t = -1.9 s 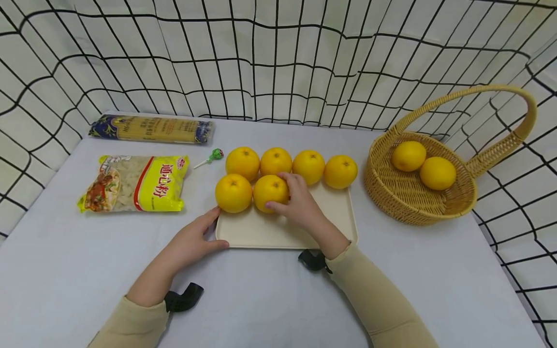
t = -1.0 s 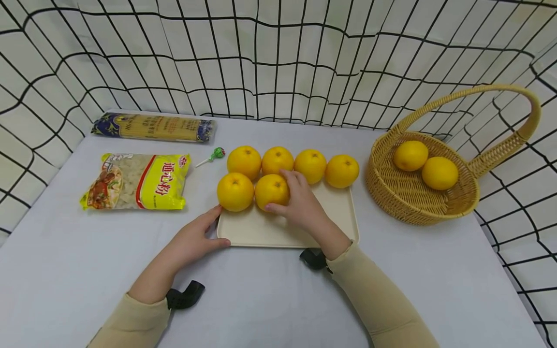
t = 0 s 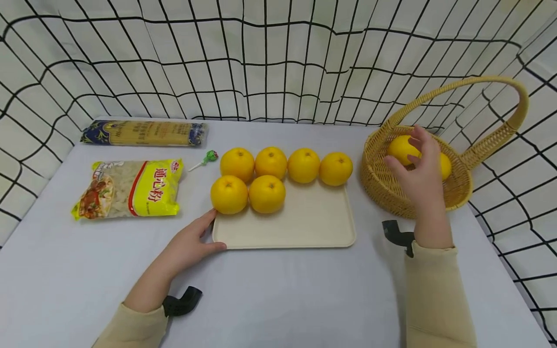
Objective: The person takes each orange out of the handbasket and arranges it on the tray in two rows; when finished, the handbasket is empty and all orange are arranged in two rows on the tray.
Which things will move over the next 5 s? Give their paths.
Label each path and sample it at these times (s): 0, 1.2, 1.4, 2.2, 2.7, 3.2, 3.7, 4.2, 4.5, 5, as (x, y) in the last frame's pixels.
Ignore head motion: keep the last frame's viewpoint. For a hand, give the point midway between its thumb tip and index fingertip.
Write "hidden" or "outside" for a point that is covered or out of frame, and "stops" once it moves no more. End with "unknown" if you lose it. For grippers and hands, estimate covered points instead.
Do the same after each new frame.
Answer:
orange: (444, 166) (432, 164) (431, 164) (430, 167) (431, 168) (434, 168) (435, 165) (426, 170) (424, 169) (417, 170)
right hand: (387, 140) (416, 156) (413, 157) (414, 159) (415, 161) (417, 161) (421, 158) (413, 162) (411, 163) (400, 162)

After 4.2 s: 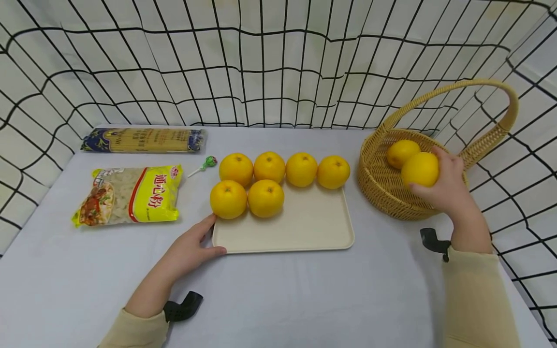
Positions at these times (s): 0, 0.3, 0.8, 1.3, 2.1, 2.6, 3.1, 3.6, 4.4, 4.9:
orange: (420, 171) (419, 170) (412, 171) (385, 172) (335, 173) (321, 181) (312, 183) (307, 190) (305, 197) (302, 197)
right hand: (409, 164) (407, 164) (396, 164) (372, 163) (321, 166) (308, 178) (300, 182) (297, 188) (294, 194) (292, 197)

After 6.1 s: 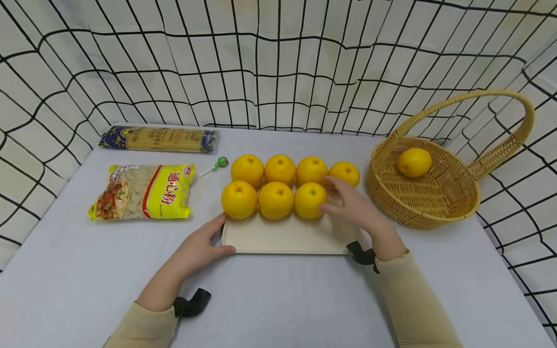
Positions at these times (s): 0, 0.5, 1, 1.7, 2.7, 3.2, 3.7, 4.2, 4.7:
right hand: (312, 190) (394, 159) (397, 163) (399, 167) (401, 169) (401, 169) (411, 162) (412, 168) (403, 166)

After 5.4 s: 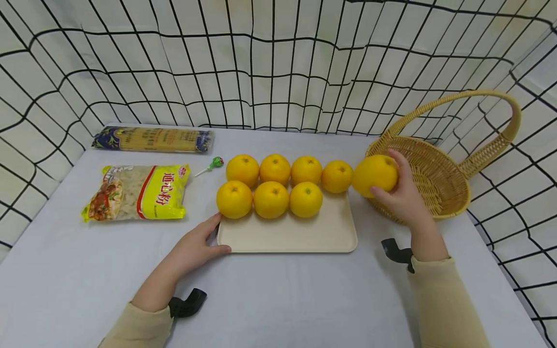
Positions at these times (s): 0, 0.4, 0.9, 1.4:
orange: (375, 176) (353, 190) (343, 199) (339, 203)
right hand: (366, 169) (342, 186) (333, 197) (330, 201)

